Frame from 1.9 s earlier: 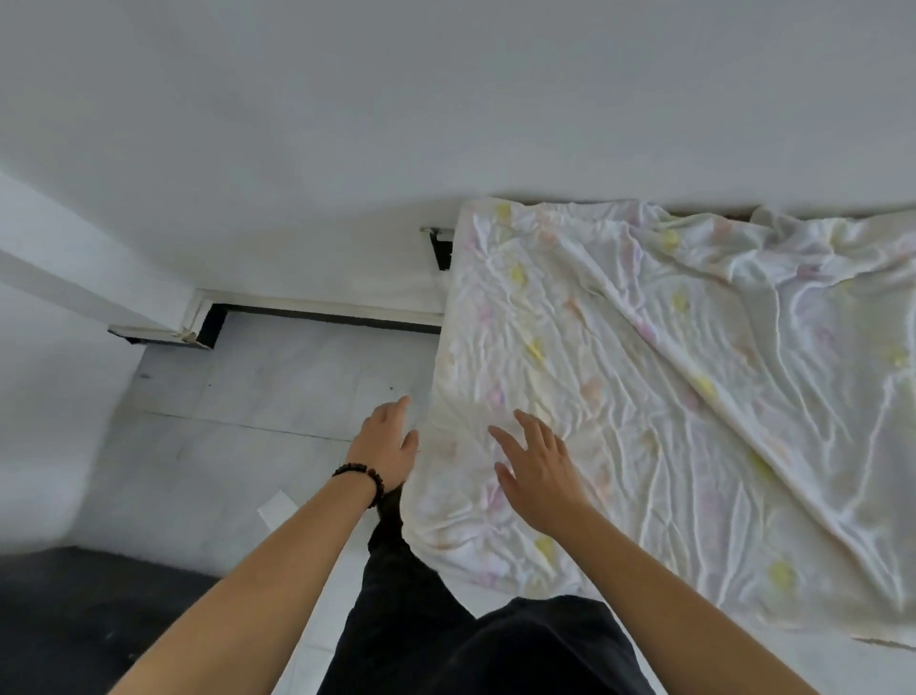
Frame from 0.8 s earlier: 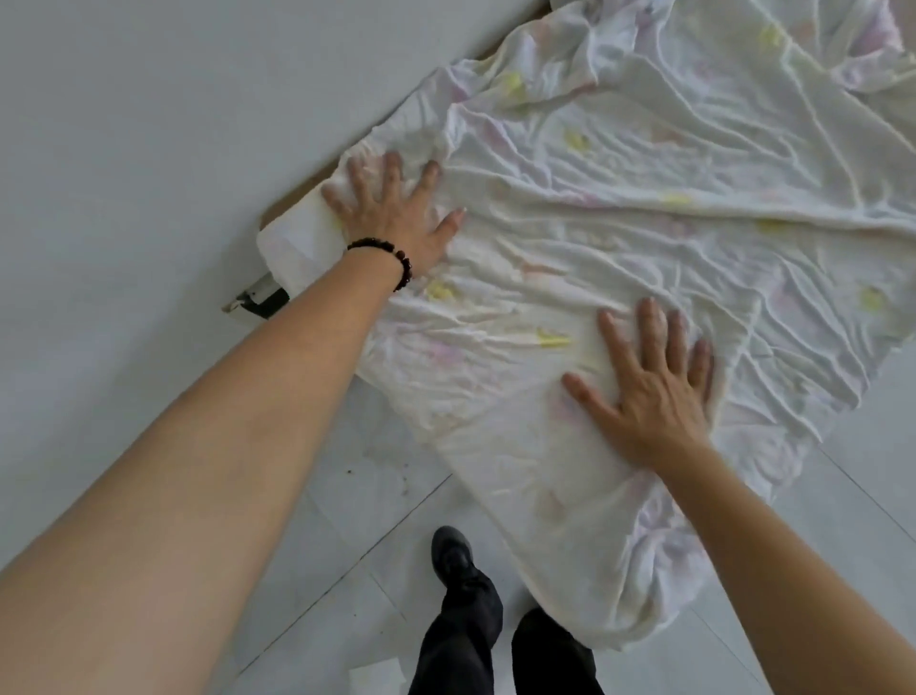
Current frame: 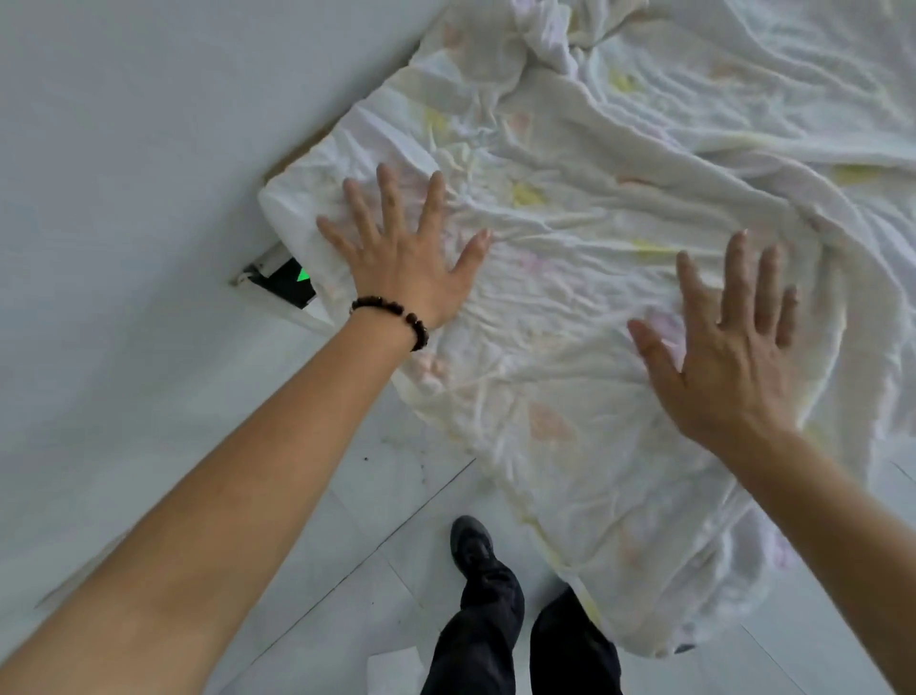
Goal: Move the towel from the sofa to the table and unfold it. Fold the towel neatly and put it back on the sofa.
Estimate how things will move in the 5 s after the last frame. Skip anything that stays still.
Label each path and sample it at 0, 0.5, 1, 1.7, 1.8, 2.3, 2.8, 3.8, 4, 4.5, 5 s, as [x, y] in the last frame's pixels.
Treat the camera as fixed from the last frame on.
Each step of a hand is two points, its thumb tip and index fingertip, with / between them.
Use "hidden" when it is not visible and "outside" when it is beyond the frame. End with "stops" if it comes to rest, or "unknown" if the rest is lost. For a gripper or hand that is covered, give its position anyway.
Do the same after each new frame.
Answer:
white towel with pastel dots and stripes: [644, 215] [637, 214] [651, 228] [661, 235] [649, 218] [654, 190] [654, 190] [789, 111] outside outside outside
left hand: [481, 234]/[428, 177] [543, 167]/[507, 92] [422, 226]/[377, 160] [453, 341]/[407, 299] [445, 357]/[401, 312] [734, 445]/[684, 362] [895, 357]/[786, 331] outside outside outside outside
right hand: [639, 325]/[687, 257] [675, 301]/[728, 243] [587, 473]/[627, 395] [596, 546]/[648, 459] [603, 576]/[643, 478] outside outside outside outside outside outside

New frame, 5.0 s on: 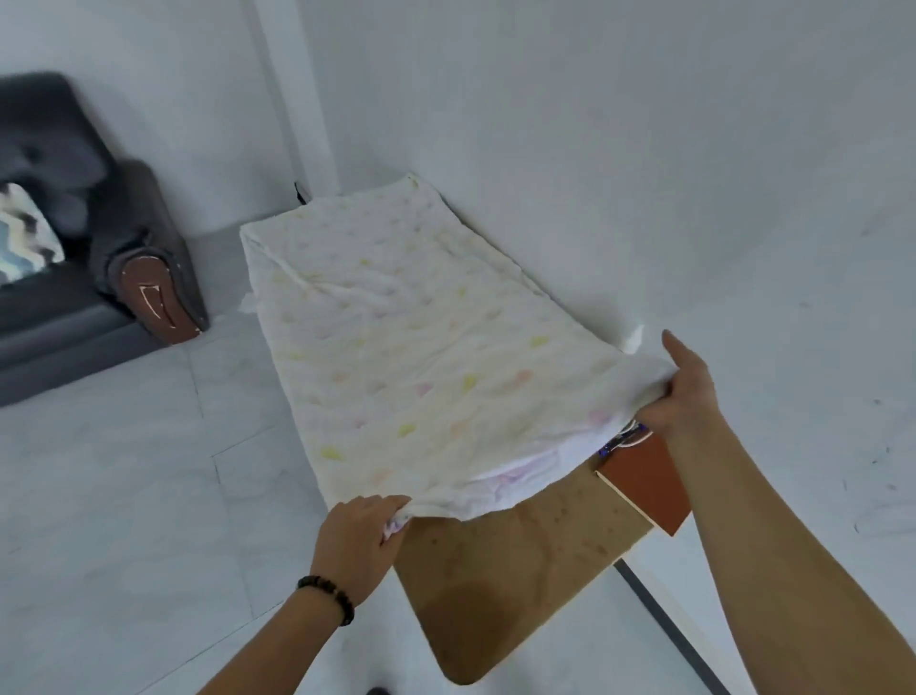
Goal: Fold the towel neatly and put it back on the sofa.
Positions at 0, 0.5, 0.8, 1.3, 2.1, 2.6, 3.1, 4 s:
white towel with pastel dots and stripes: [422, 351] [458, 384] [458, 383] [457, 373] [465, 376] [467, 382] [450, 363] [389, 320]
left hand: [402, 515]/[408, 512] [415, 644]/[426, 626] [440, 648]/[448, 647] [443, 635]/[432, 618] [441, 637]/[443, 622] [432, 673]/[440, 661] [403, 592]/[400, 591] [258, 353]/[258, 368]
right hand: [652, 334]/[623, 346] [681, 450]/[678, 445] [666, 438]/[656, 441] [698, 454]/[699, 449] [728, 453]/[719, 431] [735, 464]/[725, 437] [697, 405]/[696, 383] [506, 277]/[533, 250]

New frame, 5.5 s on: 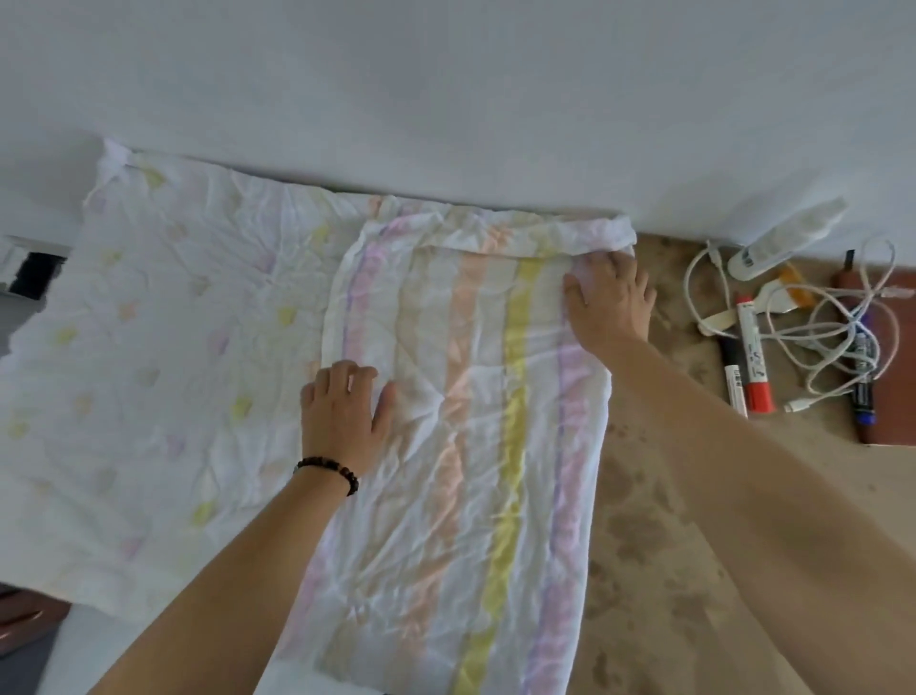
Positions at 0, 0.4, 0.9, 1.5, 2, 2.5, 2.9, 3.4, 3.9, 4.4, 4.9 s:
white towel with pastel dots and stripes: [336, 401] [382, 387] [388, 372] [388, 407] [391, 396] [391, 388] [415, 393] [414, 397] [379, 395] [335, 395] [335, 395]
left hand: [385, 385]/[368, 384] [426, 226]/[429, 207] [409, 170]/[403, 171] [478, 320]/[463, 267] [464, 258]/[441, 220] [500, 224]/[490, 204] [612, 256]/[598, 258] [651, 214]/[636, 195] [513, 256]/[497, 217] [412, 522]/[401, 454] [398, 548]/[381, 479]
right hand: [571, 279]/[595, 260] [626, 300]/[638, 264] [667, 200]/[670, 205] [630, 324]/[639, 304] [640, 275]/[637, 262] [595, 315]/[616, 330] [617, 334]/[626, 352] [646, 332]/[656, 344] [552, 304]/[608, 268] [481, 520]/[522, 464] [470, 590]/[515, 525]

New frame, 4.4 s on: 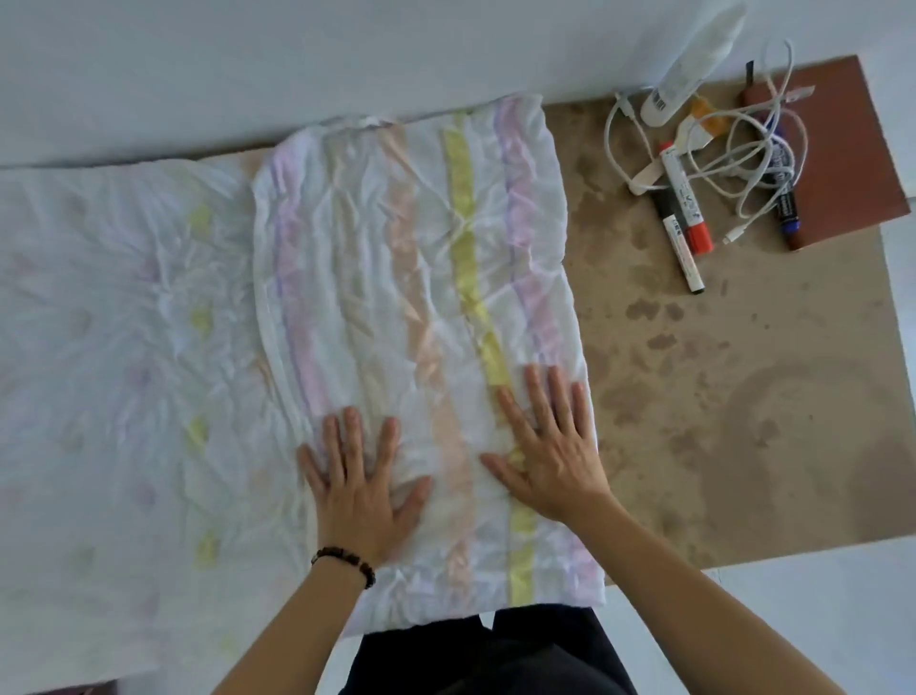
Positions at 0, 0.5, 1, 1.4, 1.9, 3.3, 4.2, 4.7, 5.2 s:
white towel with pastel dots and stripes: [308, 380] [308, 380] [308, 380] [308, 380] [308, 380] [308, 380] [119, 446] [78, 437] [126, 456]
left hand: [424, 478]/[388, 421] [420, 506]/[378, 453] [396, 591]/[299, 570] [368, 614]/[306, 567] [67, 583]/[4, 541] outside outside outside outside
right hand: [487, 451]/[507, 386] [500, 515]/[520, 443] [485, 586]/[502, 510] [474, 608]/[492, 520] [164, 599]/[177, 527] outside outside outside outside

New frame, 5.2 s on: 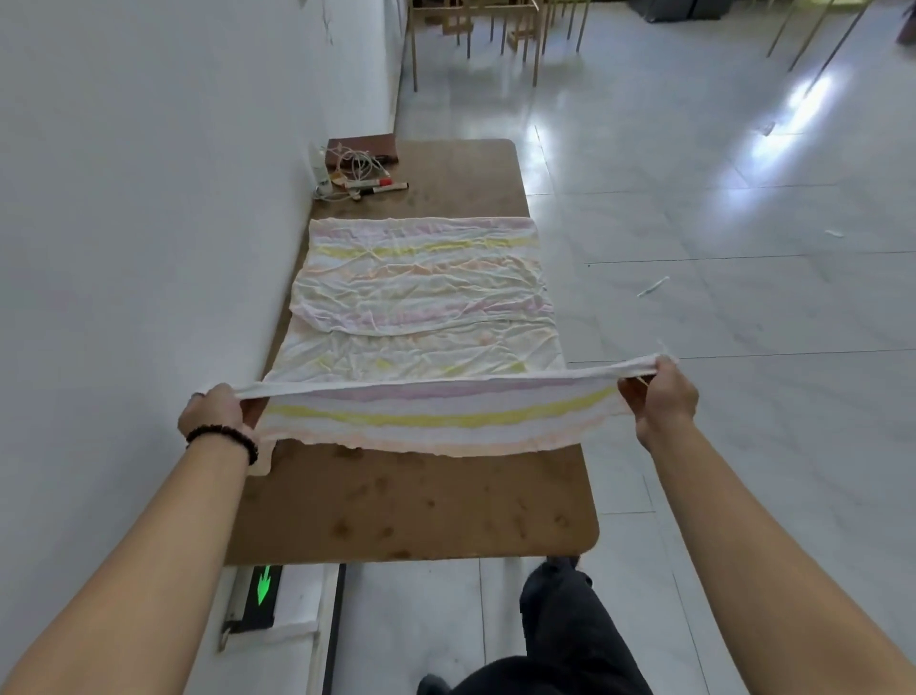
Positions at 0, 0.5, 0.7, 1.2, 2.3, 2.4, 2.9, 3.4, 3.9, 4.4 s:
white towel with pastel dots and stripes: [426, 337] [444, 302] [446, 298] [449, 285] [426, 269] [424, 274] [426, 306] [423, 343] [429, 347] [425, 338]
left hand: [231, 391]/[233, 388] [323, 294]/[313, 286] [327, 260]/[321, 255] [353, 180]/[336, 189] [302, 325]/[281, 336] [308, 320]/[285, 332] [313, 401]/[308, 403] [283, 471]/[285, 472] [334, 330]/[316, 340] [287, 294]/[272, 294]
right hand: [655, 361]/[644, 363] [599, 245]/[592, 244] [581, 233]/[576, 231] [570, 187]/[556, 196] [423, 316]/[432, 291] [420, 347]/[424, 325] [483, 370]/[456, 358] [489, 423]/[471, 415] [417, 396]/[419, 362] [416, 405]/[419, 367]

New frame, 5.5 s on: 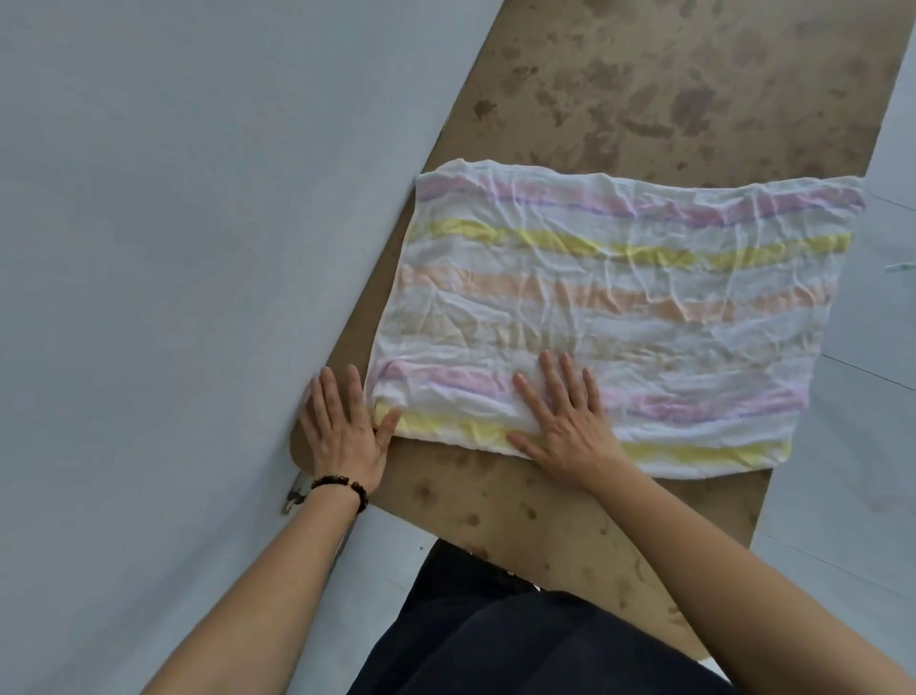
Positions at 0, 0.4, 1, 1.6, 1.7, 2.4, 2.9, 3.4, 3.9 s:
white towel with pastel dots and stripes: [608, 315] [605, 319] [602, 310] [609, 316] [606, 317] [624, 311] [640, 299] [722, 327] [711, 313]
left hand: [392, 404]/[344, 371] [425, 401]/[401, 411] [393, 385]/[387, 381] [387, 356]/[375, 342] [380, 350]/[368, 339] [484, 232]/[458, 227] [449, 174]/[443, 168] [792, 183]/[771, 143] [638, 194]/[573, 195]
right hand: [511, 431]/[524, 371] [500, 433]/[501, 400] [421, 394]/[448, 330] [422, 400]/[432, 342] [409, 388]/[409, 356] [497, 415]/[494, 412] [558, 363]/[536, 358] [785, 425]/[761, 407] [783, 425]/[867, 429]

